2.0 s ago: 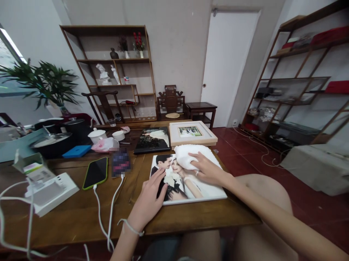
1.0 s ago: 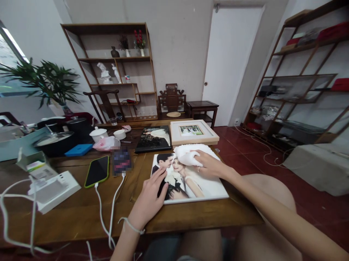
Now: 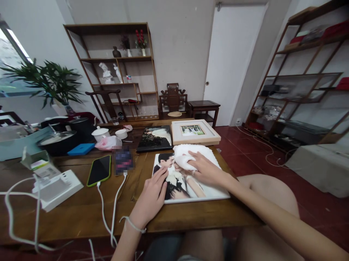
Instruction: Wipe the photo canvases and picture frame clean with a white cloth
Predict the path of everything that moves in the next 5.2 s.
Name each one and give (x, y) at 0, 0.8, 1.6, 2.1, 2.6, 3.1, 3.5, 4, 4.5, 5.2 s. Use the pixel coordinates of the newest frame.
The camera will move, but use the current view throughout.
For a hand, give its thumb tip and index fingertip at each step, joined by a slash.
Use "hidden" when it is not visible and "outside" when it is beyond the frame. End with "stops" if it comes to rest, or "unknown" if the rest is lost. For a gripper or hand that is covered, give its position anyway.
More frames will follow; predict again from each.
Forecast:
white cloth: (194, 157) (192, 154) (197, 171) (197, 167) (194, 167) (192, 190) (201, 164) (186, 191) (190, 156) (201, 154)
left hand: (166, 183)/(171, 172) (166, 183)/(171, 172) (166, 184)/(170, 173) (166, 183)/(170, 173) (166, 183)/(171, 173) (165, 180)/(167, 164) (166, 181)/(170, 169) (163, 180)/(164, 163) (168, 183)/(173, 174) (167, 182)/(170, 171)
right hand: (192, 170)/(184, 168) (193, 166)/(185, 167) (199, 183)/(193, 185) (203, 187)/(190, 184) (196, 182)/(185, 178) (202, 218)/(185, 218) (207, 180)/(194, 176) (200, 217)/(182, 224) (188, 165)/(184, 169) (208, 165)/(201, 165)

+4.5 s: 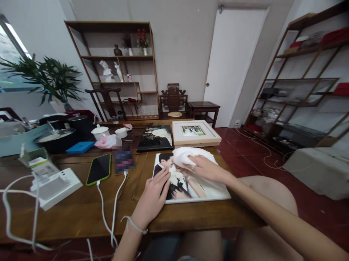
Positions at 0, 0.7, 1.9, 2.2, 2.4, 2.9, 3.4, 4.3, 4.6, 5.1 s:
white cloth: (192, 157) (202, 154) (208, 197) (197, 164) (194, 154) (201, 203) (195, 154) (192, 159) (198, 192) (191, 158)
right hand: (189, 165)/(185, 169) (209, 165)/(202, 165) (231, 228)/(213, 228) (203, 175)/(200, 177) (195, 161)/(191, 163) (220, 243)/(198, 242) (196, 167)/(188, 164) (190, 176)/(181, 175) (203, 226)/(188, 219) (189, 173)/(180, 171)

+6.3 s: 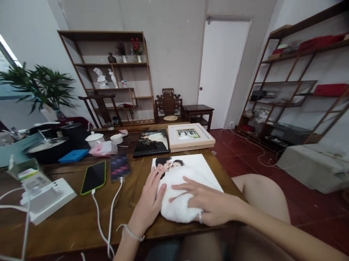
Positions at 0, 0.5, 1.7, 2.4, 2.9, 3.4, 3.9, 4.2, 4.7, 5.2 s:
white cloth: (184, 192) (186, 160) (204, 185) (207, 191) (193, 158) (201, 197) (186, 157) (193, 185) (192, 159) (187, 196)
left hand: (164, 185)/(165, 168) (165, 186)/(169, 177) (165, 186)/(170, 178) (165, 186)/(169, 177) (164, 187)/(169, 178) (165, 187)/(170, 178) (164, 186)/(170, 178) (165, 185)/(168, 173) (164, 185)/(168, 173) (160, 181)/(164, 169)
right hand: (196, 215)/(187, 221) (180, 169)/(180, 173) (217, 208)/(208, 210) (222, 222)/(206, 222) (193, 167)/(189, 168) (217, 230)/(201, 230) (180, 165)/(179, 168) (194, 209)/(185, 210) (187, 168)/(181, 170) (201, 224)/(188, 228)

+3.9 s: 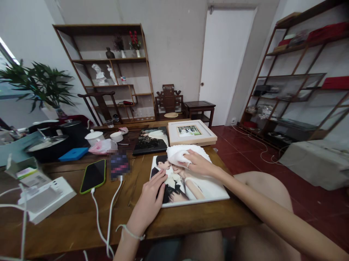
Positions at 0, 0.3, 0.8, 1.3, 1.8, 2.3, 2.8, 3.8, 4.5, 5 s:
white cloth: (187, 155) (194, 184) (193, 157) (188, 196) (175, 157) (193, 155) (201, 184) (200, 180) (205, 185) (196, 157)
left hand: (165, 185)/(170, 177) (165, 184)/(168, 171) (165, 184)/(169, 172) (160, 180)/(164, 168) (168, 186)/(170, 175) (167, 186)/(169, 177) stops
right hand: (181, 163)/(180, 167) (196, 210)/(186, 210) (188, 167)/(182, 168) (203, 226)/(189, 229) (168, 162)/(169, 167) (189, 160)/(189, 163) (216, 209)/(209, 212) (210, 203)/(204, 205) (212, 209)/(204, 211) (196, 165)/(193, 167)

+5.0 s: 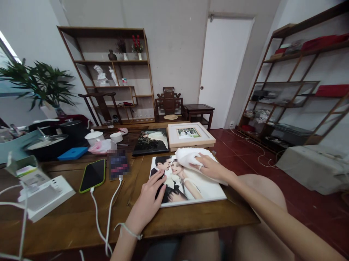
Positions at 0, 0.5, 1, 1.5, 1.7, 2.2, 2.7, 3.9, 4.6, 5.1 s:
white cloth: (195, 158) (203, 195) (189, 157) (196, 191) (188, 169) (191, 175) (203, 161) (183, 157) (199, 158) (199, 192)
right hand: (195, 166)/(192, 168) (214, 226)/(200, 227) (184, 164)/(181, 165) (200, 220)/(191, 221) (185, 177)/(182, 180) (187, 191)/(181, 191) (198, 166)/(196, 170) (175, 162)/(176, 168) (197, 161)/(196, 163) (211, 221)/(204, 223)

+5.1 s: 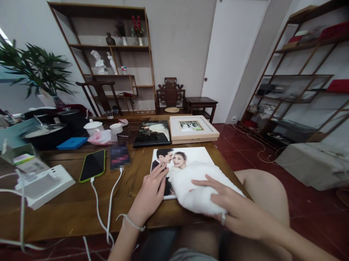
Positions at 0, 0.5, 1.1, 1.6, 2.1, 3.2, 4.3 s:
white cloth: (202, 186) (187, 152) (203, 176) (185, 179) (271, 147) (243, 150) (207, 165)
white wedding photo canvas: (187, 172) (186, 172) (186, 174) (187, 176) (219, 152) (183, 173) (181, 175)
left hand: (165, 179)/(171, 171) (160, 175)/(165, 160) (141, 168)/(142, 160) (137, 168)/(140, 158) (160, 172)/(153, 161) (156, 170)/(156, 168) (159, 181)/(150, 172)
right hand: (214, 214)/(206, 216) (182, 164)/(174, 162) (215, 198)/(208, 200) (172, 222)/(175, 206) (230, 162)/(243, 169) (245, 172)/(241, 167) (210, 177)/(203, 182)

